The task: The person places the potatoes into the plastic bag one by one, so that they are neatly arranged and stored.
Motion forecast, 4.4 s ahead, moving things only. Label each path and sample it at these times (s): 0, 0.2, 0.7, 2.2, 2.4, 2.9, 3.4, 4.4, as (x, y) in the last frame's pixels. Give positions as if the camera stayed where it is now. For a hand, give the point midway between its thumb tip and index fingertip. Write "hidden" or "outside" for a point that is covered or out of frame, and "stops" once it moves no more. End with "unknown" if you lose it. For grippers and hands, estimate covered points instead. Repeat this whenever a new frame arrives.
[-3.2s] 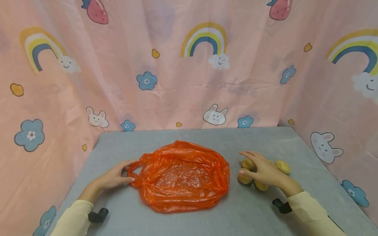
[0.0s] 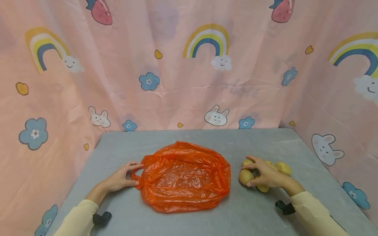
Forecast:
round brownish potato: (246, 177) (246, 176) (244, 171) (223, 156) (219, 157) (212, 160) (204, 162) (187, 156)
right hand: (248, 176) (248, 175) (246, 170) (226, 155) (222, 155) (215, 160) (207, 161) (190, 155)

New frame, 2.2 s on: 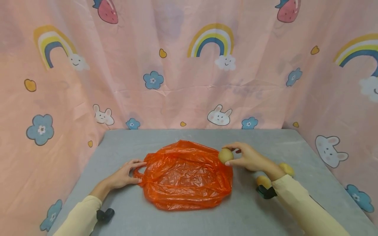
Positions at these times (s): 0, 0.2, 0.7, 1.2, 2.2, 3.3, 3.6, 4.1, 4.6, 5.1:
round brownish potato: (226, 156) (222, 156) (215, 160) (207, 161) (189, 155) (169, 170) (167, 174) stops
right hand: (229, 155) (225, 155) (218, 159) (210, 160) (192, 154) (172, 170) (170, 174) (169, 176) (172, 171) (180, 162)

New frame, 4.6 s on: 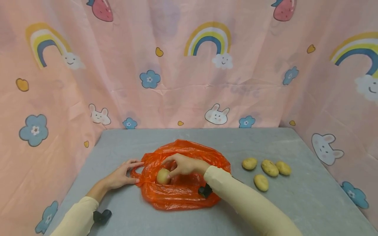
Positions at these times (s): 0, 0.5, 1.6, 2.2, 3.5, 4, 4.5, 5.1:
right hand: (169, 171) (177, 162) (213, 143) (244, 150) (254, 162) (254, 162) (253, 162) (252, 159)

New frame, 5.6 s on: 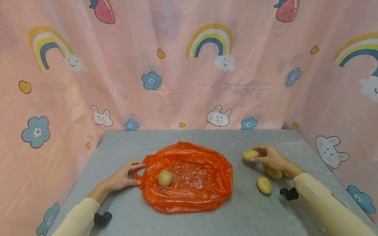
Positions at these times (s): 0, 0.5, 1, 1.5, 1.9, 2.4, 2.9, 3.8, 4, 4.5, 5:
oval yellow potato: (250, 155) (247, 150) (241, 148) (236, 145) (228, 144) (217, 144) (205, 146) (188, 149) (183, 151) (177, 156) (175, 162)
right hand: (254, 154) (251, 150) (246, 147) (241, 146) (234, 144) (222, 145) (211, 146) (194, 150) (189, 152) (183, 157) (181, 162)

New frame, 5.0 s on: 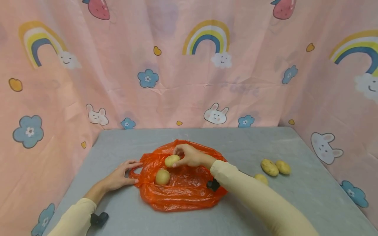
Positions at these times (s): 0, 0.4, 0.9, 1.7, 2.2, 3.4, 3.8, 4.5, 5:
right hand: (178, 161) (175, 164) (176, 164) (175, 160) (183, 157) (223, 159) (237, 158) (256, 164) (263, 173)

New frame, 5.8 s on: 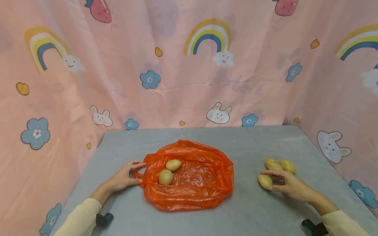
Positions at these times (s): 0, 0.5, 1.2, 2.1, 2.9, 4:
oval yellow potato: (265, 181) (265, 182) (264, 181) (251, 173) (232, 169) (202, 171)
right hand: (268, 179) (267, 178) (266, 178) (254, 171) (234, 167) (206, 170)

